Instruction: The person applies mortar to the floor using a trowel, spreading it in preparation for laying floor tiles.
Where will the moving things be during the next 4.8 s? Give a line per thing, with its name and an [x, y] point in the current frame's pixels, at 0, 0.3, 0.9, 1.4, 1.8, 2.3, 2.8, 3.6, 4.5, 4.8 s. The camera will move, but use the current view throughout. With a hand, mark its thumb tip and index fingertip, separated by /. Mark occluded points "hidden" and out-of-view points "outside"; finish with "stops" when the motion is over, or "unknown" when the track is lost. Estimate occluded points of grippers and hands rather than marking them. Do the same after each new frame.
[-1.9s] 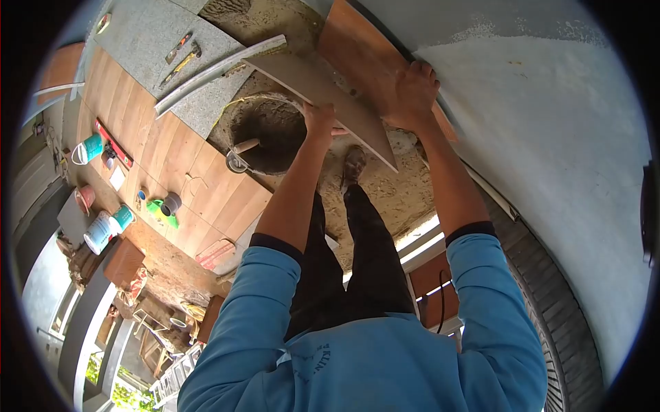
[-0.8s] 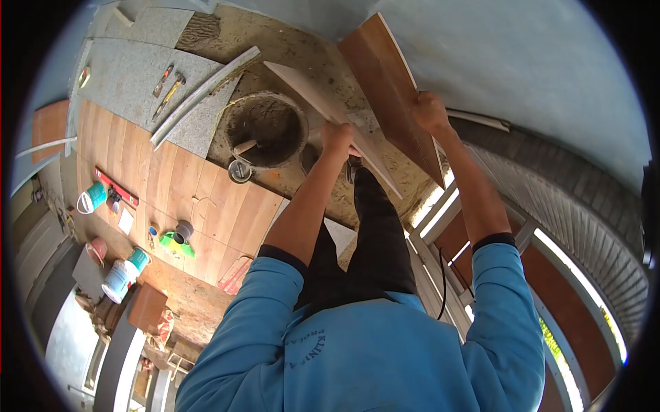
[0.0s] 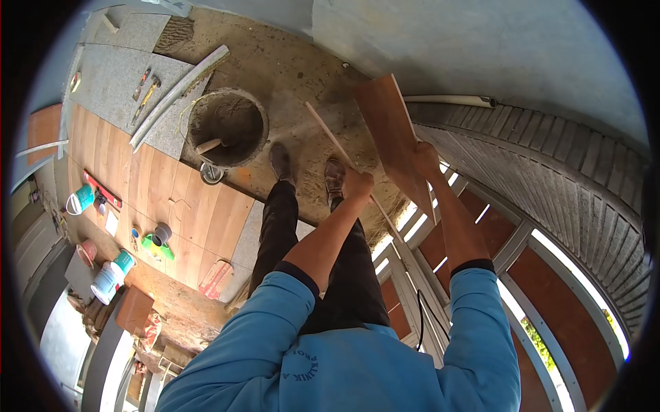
brown tile with round notch: [358, 177] [365, 171] [372, 156] [384, 150] [382, 144] [383, 144] [386, 148] [368, 135] stops
plain brown tile: [397, 142] [403, 139] [409, 133] [415, 123] [417, 104] stops
left hand: [366, 176]/[354, 167] [383, 176]/[370, 167] [404, 165]/[393, 162] [418, 152]/[403, 151] [430, 147]/[404, 141] [301, 191]/[294, 186] [214, 292]/[206, 288] [189, 325]/[193, 322] [110, 251]/[113, 247] [84, 222]/[88, 218]
right hand: [412, 149]/[416, 154] [419, 147]/[421, 152] [429, 143]/[435, 145] [437, 147]/[443, 147] [409, 136]/[414, 133] [414, 134]/[418, 134] [388, 162]/[390, 153] [270, 227]/[277, 224] [119, 161]/[123, 161] [117, 153]/[121, 154]

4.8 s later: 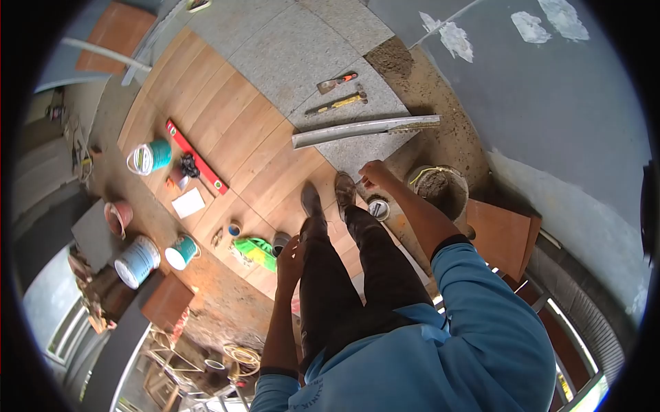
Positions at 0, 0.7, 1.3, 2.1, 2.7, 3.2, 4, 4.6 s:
long metal straightedge: [366, 129] [363, 129] [362, 108] [278, 78] [269, 74] [271, 74] stops
yellow-handled hammer: [338, 103] [338, 103] [338, 103] [331, 104] [293, 98] stops
left hand: [302, 245]/[298, 237] [338, 136]/[338, 122] [332, 125]/[327, 109] [280, 102]/[266, 95] [268, 97]/[253, 89] [269, 97]/[253, 86] [400, 163]/[395, 159] [420, 192]/[412, 185]
right hand: [360, 172]/[362, 174] [363, 131]/[363, 139] [350, 114]/[348, 120] [338, 106]/[335, 101] [298, 99]/[297, 95] [348, 86]/[347, 82] [437, 191]/[438, 196] [426, 205]/[426, 210]

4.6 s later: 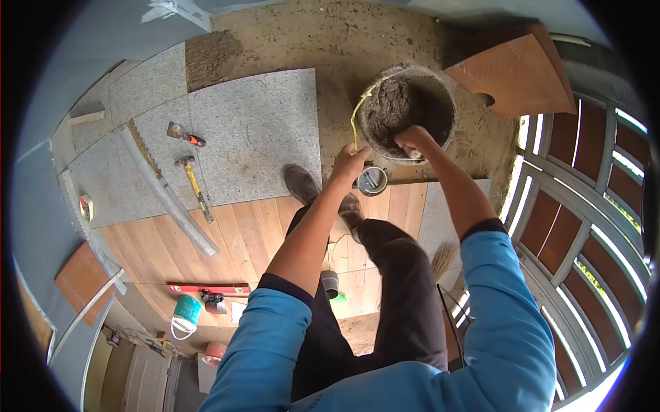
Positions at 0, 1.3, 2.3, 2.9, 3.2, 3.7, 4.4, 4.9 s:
mortar bucket with yellow handle: [405, 113] [407, 116] [264, 163] [247, 162] [245, 162] [241, 161] [246, 156] [247, 157]
wooden-handled trowel: [406, 144] [429, 91] [230, 138] [222, 130] [244, 153] [208, 137] [269, 128] [262, 117]
left hand: [371, 151]/[358, 146] [362, 114]/[359, 121] [255, 220]/[256, 222] [239, 218]/[247, 217] [231, 210]/[235, 213] [219, 203]/[223, 207] [225, 193]/[229, 197] [223, 195]/[229, 199]
right hand: [401, 144]/[407, 147] [450, 106]/[448, 101] [261, 114]/[260, 108] [245, 112]/[246, 104] [264, 146]/[266, 143] [215, 143]/[208, 143] [281, 113]/[287, 107] [276, 101]/[283, 94]

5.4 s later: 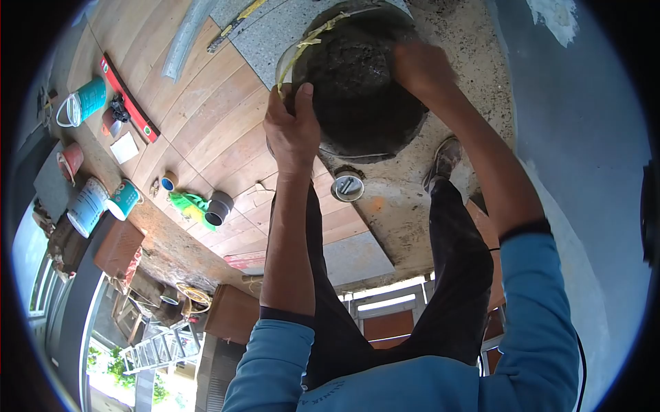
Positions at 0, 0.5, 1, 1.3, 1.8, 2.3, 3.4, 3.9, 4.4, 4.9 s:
mortar bucket with yellow handle: [359, 82] [365, 81] [381, 81] [393, 76] [391, 68] [389, 67] [387, 72] [392, 67] stops
wooden-handled trowel: [382, 67] [392, 82] [382, 86] [385, 96] [441, 80] [494, 17] [386, 93] [390, 104] [477, 41] [496, 46]
left hand: [306, 88]/[298, 94] [326, 81]/[314, 85] [332, 86]/[320, 90] [338, 83]/[328, 85] [320, 81]/[313, 90] [318, 79]/[314, 90] [336, 82]/[330, 94] [333, 76]/[326, 82] [332, 74]/[326, 84] [338, 71]/[333, 79]
right hand: [397, 63]/[401, 62] [415, 91]/[412, 73] [386, 102]/[389, 97] [396, 113]/[395, 108] [471, 112]/[469, 121] [498, 40]/[499, 42] [404, 106]/[405, 100] [426, 118]/[428, 121] [485, 72]/[486, 77] [500, 83]/[505, 81]

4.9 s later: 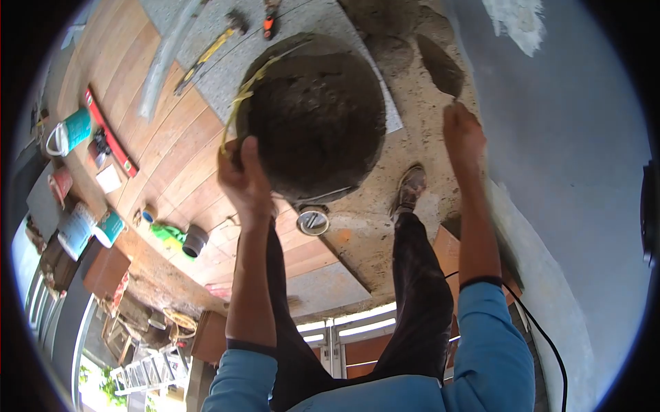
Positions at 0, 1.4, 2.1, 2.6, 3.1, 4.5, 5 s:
mortar bucket with yellow handle: [310, 118] [307, 115] [306, 112] [296, 116] [301, 128] [317, 114] [319, 118]
wooden-handled trowel: [444, 70] [344, 129] [415, 35] [358, 102] [336, 131] [461, 67] [327, 107]
left hand: [251, 138]/[250, 144] [242, 140]/[242, 148] [241, 135]/[241, 144] [243, 133]/[243, 141] [259, 138]/[254, 146] [257, 132]/[257, 137] [267, 139]/[263, 144]
right hand: [449, 111]/[456, 108] [387, 148]/[389, 151] [423, 60]/[429, 58] [377, 113]/[380, 104] [349, 140]/[350, 135] [470, 106]/[475, 104] [347, 124]/[349, 117]

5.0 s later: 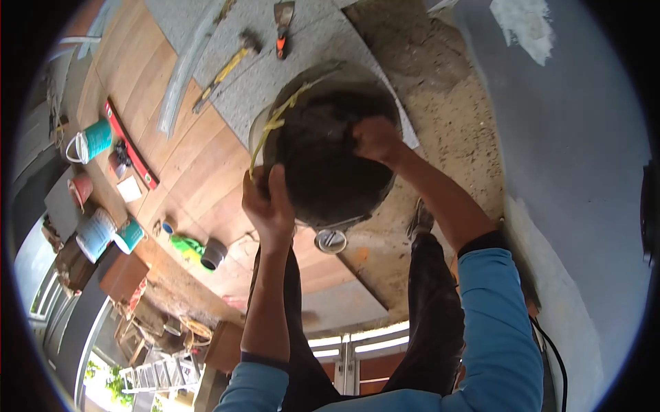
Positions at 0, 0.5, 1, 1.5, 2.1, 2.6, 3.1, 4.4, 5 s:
mortar bucket with yellow handle: [328, 144] [328, 140] [329, 134] [327, 137] [322, 147] [334, 157] [340, 144] [329, 152] [337, 164]
wooden-handled trowel: [340, 129] [341, 166] [433, 89] [474, 43] [370, 126] [353, 158] [356, 167] [361, 136] [345, 164]
left hand: [277, 166]/[274, 170] [268, 163]/[267, 169] [263, 157]/[263, 165] [261, 160]/[261, 168] [270, 165]/[267, 170] [300, 175]/[295, 178] [278, 167]/[276, 173] [286, 168]/[282, 174] [314, 176]/[304, 180]
right hand: [361, 146]/[363, 138] [366, 171]/[368, 172] [463, 123]/[460, 128] [474, 68]/[475, 69] [386, 140]/[388, 131] [365, 173]/[365, 162] [395, 183]/[399, 187] [371, 146]/[375, 137] [358, 177]/[363, 168]

